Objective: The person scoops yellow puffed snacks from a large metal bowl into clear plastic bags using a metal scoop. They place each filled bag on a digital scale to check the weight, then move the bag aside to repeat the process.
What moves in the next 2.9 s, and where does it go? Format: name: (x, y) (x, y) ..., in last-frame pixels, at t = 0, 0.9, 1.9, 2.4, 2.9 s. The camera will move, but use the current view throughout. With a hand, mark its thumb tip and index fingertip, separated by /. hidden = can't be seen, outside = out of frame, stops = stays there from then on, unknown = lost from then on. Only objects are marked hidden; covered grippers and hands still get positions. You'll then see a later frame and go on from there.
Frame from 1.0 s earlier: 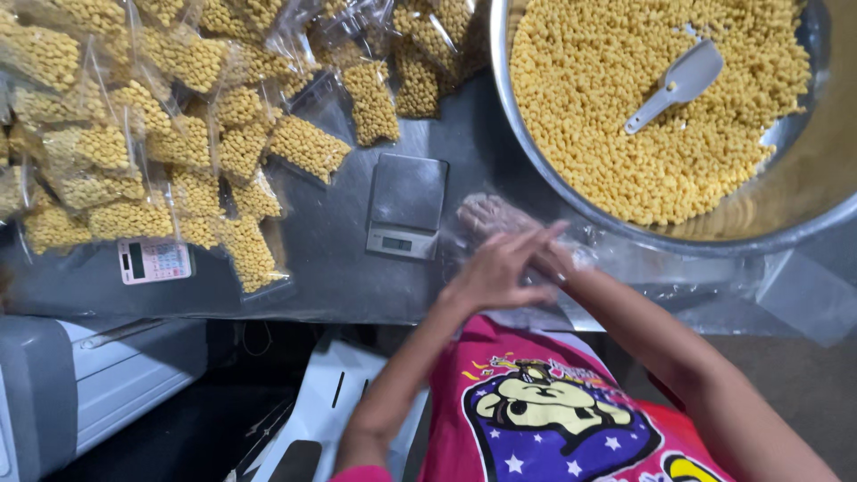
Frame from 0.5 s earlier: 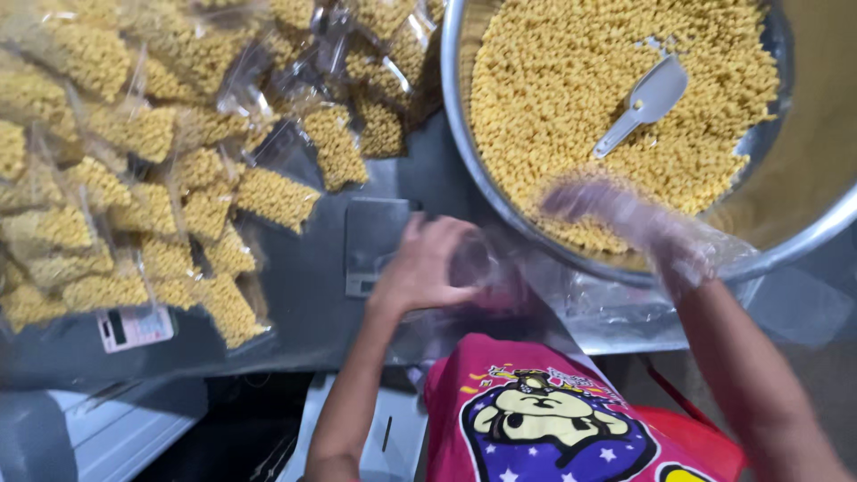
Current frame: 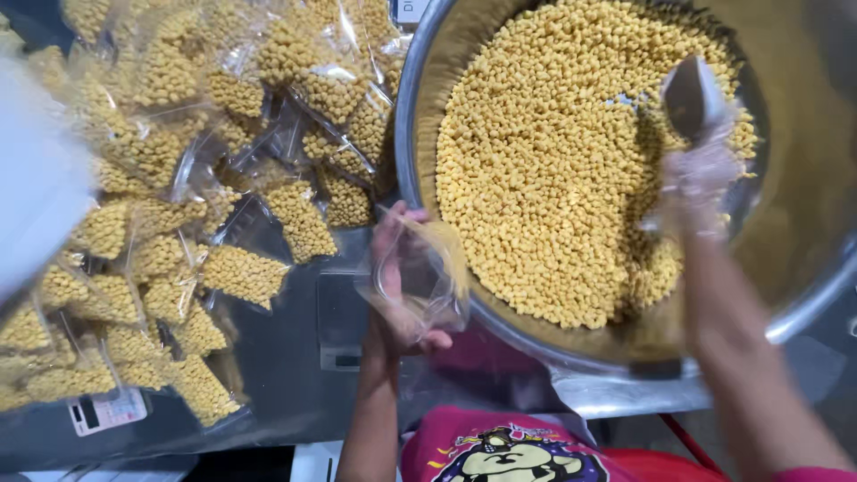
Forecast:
metal scoop: (695, 110) (582, 274) (705, 230) (667, 269) (662, 293)
clear plastic bag: (418, 274) (520, 219) (583, 237) (509, 221) (359, 318)
left hand: (452, 347)/(403, 218) (529, 252)/(510, 171) (569, 269)/(600, 205) (501, 203)/(505, 193) (321, 293)/(352, 265)
right hand: (687, 151)/(728, 109) (612, 273)/(585, 236) (783, 249)/(771, 227) (730, 293)/(730, 261) (702, 323)/(712, 287)

